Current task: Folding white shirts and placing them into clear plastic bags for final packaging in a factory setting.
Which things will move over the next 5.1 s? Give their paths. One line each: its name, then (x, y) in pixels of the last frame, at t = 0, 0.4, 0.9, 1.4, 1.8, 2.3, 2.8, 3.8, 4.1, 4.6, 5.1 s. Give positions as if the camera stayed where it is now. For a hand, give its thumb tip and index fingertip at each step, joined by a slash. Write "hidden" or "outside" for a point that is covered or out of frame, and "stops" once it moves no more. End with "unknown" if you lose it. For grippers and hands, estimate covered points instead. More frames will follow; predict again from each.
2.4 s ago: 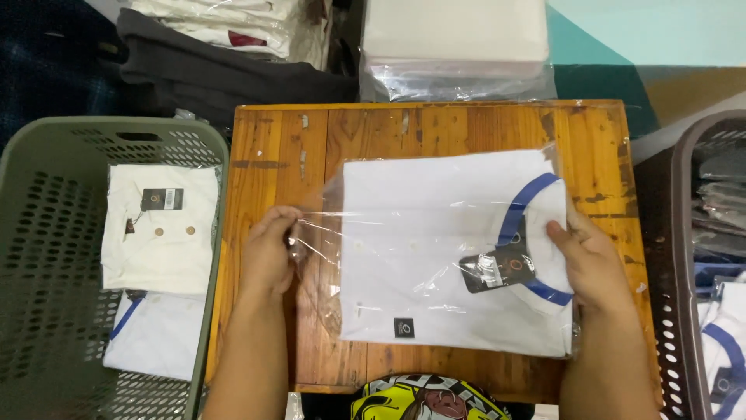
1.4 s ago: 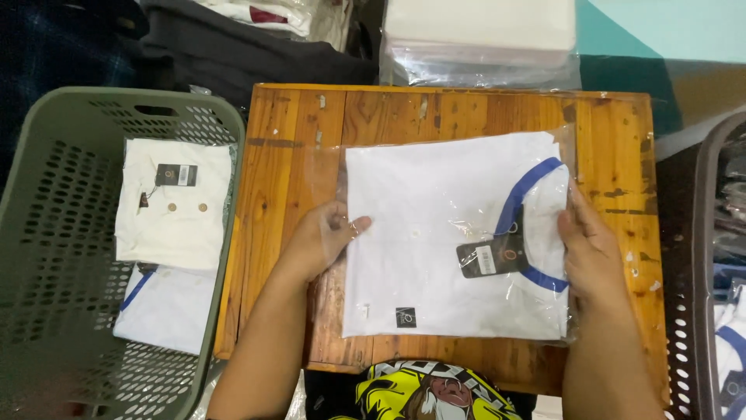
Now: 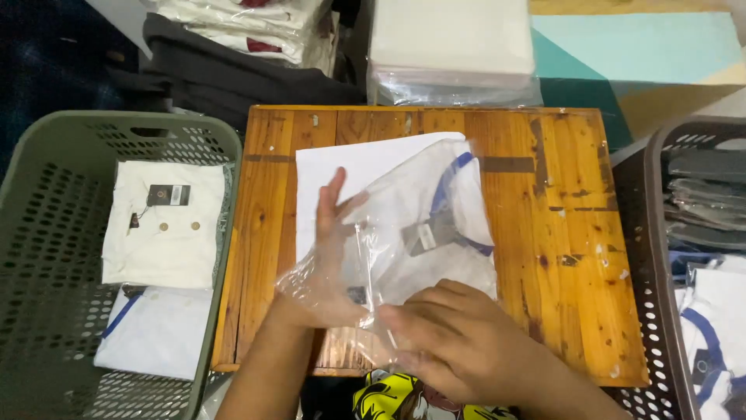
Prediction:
crinkled clear plastic bag: (379, 257) (347, 290) (370, 326) (413, 328) (431, 292) (409, 258) (427, 222) (389, 247) (384, 247) (387, 251) (388, 254)
left hand: (390, 324)/(324, 188) (310, 270)/(318, 255) (272, 273)/(266, 251) (304, 254)/(314, 257) (294, 294)/(286, 277) (310, 260)/(319, 250) (324, 258)/(324, 265) (391, 247)/(366, 203) (383, 246)/(354, 206) (405, 270)/(366, 214) (410, 270)/(379, 211)
right hand: (392, 355)/(388, 314) (404, 361)/(382, 300) (504, 363)/(500, 289) (535, 303)/(519, 290) (553, 293)/(558, 253) (506, 270)/(500, 253) (525, 224)/(512, 247) (477, 254)/(477, 213) (475, 272)/(479, 214) (443, 253)/(455, 204) (399, 260)/(406, 211)

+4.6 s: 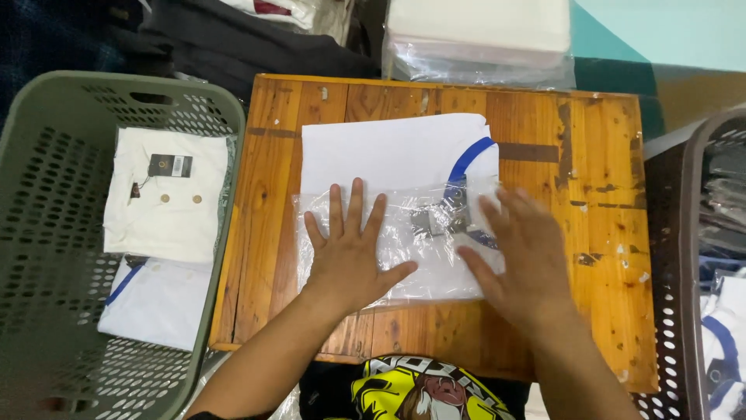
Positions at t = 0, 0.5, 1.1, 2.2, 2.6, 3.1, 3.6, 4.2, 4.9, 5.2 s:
crinkled clear plastic bag: (399, 243) (399, 244) (397, 245) (418, 205) (440, 224) (444, 209) (447, 208) (446, 186) (450, 199) (449, 195)
left hand: (417, 264)/(379, 200) (422, 264)/(393, 199) (418, 263)/(394, 200) (383, 241)/(388, 220) (358, 229)/(366, 195) (378, 231)/(386, 201) (385, 229)/(395, 210) (380, 230)/(379, 235) (389, 222)/(376, 182) (387, 211)/(388, 184)
right hand: (459, 249)/(477, 198) (410, 251)/(421, 200) (408, 250)/(421, 200) (481, 215)/(516, 180) (503, 230)/(509, 199) (499, 220)/(487, 197) (491, 189)/(486, 168) (478, 220)/(485, 213) (492, 208)/(528, 182) (511, 208)/(548, 161)

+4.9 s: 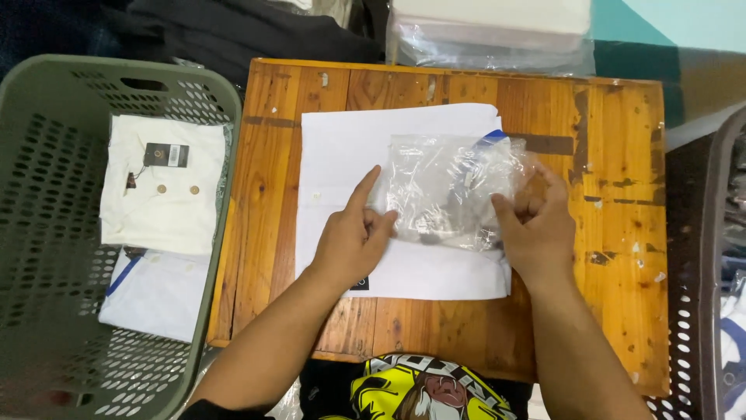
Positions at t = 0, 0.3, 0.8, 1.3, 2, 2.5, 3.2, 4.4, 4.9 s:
left hand: (390, 217)/(376, 174) (388, 205)/(389, 176) (403, 207)/(406, 197) (399, 220)/(400, 201) (437, 219)/(439, 170) (436, 227)/(435, 173) (405, 237)/(431, 205) (383, 190)/(390, 157) (376, 178)/(389, 147)
right hand: (499, 201)/(538, 173) (519, 202)/(561, 152) (509, 199)/(528, 160) (429, 224)/(444, 182) (436, 216)/(441, 181) (437, 221)/(445, 183) (481, 271)/(480, 185) (505, 187)/(515, 179) (502, 191)/(528, 153)

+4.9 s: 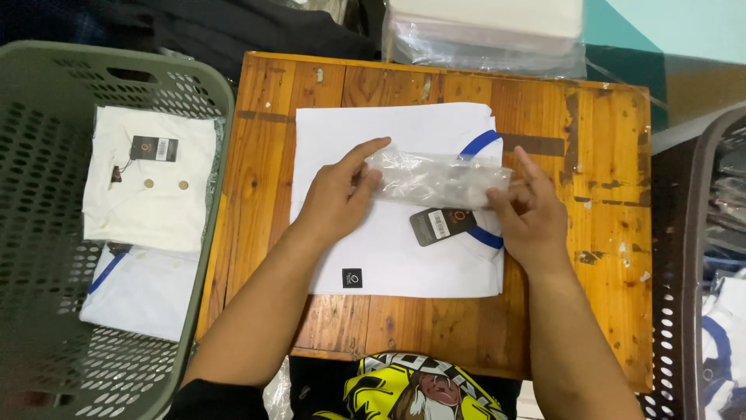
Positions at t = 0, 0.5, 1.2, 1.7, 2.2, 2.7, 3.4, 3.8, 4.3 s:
crinkled clear plastic bag: (443, 180) (441, 188) (444, 192) (446, 194) (446, 194) (438, 194) (295, 283) (210, 366) (229, 395)
left hand: (371, 174)/(385, 144) (378, 184)/(389, 177) (421, 207)/(433, 175) (451, 233)/(421, 171) (445, 222)/(420, 172) (395, 212)/(416, 189) (301, 313)/(296, 305) (236, 365)/(239, 368) (220, 372)/(179, 381)
right hand: (496, 189)/(521, 152) (495, 188)/(509, 164) (411, 234)/(429, 186) (417, 235)/(426, 185) (420, 232)/(426, 186) (438, 226)/(440, 192) (326, 298)/(328, 257) (238, 416)/(218, 402) (244, 411)/(232, 384)

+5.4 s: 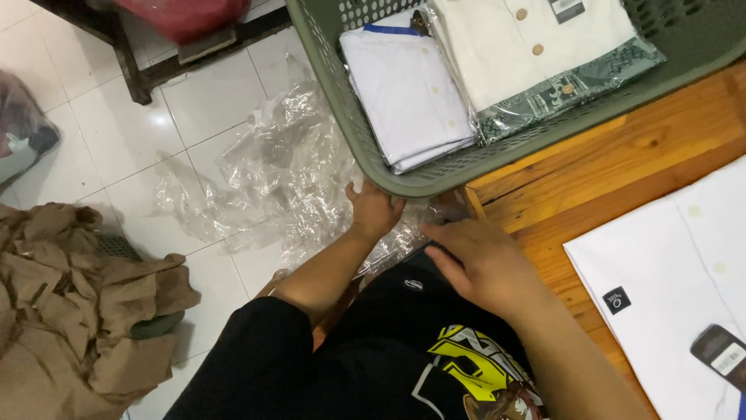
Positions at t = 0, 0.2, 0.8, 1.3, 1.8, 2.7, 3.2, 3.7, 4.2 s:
folded white shirt with blue collar: (682, 286) (682, 286) (711, 294) (673, 284) (684, 304) (680, 340) (685, 346) stops
left hand: (402, 200)/(394, 181) (396, 211)/(401, 205) (581, 304)/(595, 287) outside (717, 234)/(745, 194) outside outside outside outside
right hand: (430, 251)/(421, 233) (468, 226)/(466, 210) (620, 269)/(633, 245) (604, 364)/(633, 346) (711, 401)/(709, 382) outside outside outside outside

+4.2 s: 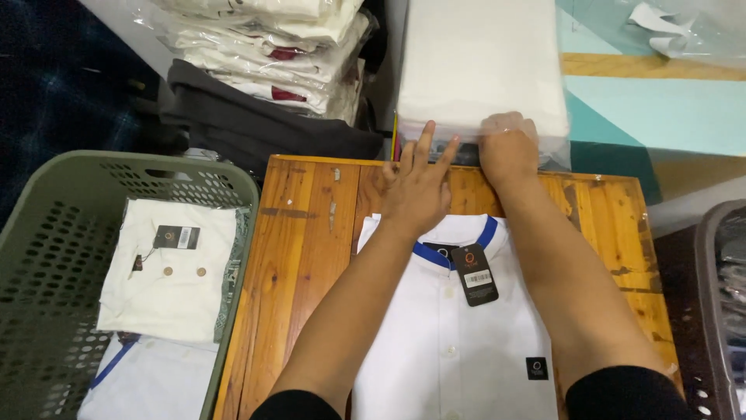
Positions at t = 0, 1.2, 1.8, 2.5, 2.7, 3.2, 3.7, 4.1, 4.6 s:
flat clear plastic bag: (481, 70) (480, 77) (478, 103) (480, 134) (487, 176) (467, 331) (462, 333) (470, 321) (469, 321)
left hand: (445, 185)/(457, 139) (445, 185)/(453, 157) (452, 187)/(452, 160) (455, 192)/(448, 167) (442, 191)/(447, 161) (450, 190)/(442, 187) (411, 190)/(411, 178) (406, 199)/(408, 189) (402, 196)/(402, 185)
right hand: (486, 135)/(491, 131) (489, 148)/(490, 147) (473, 183)/(478, 182) (479, 221)/(483, 222) (491, 262)/(492, 259) outside (539, 251)/(551, 231) (515, 208)/(531, 183) (495, 194)/(506, 172)

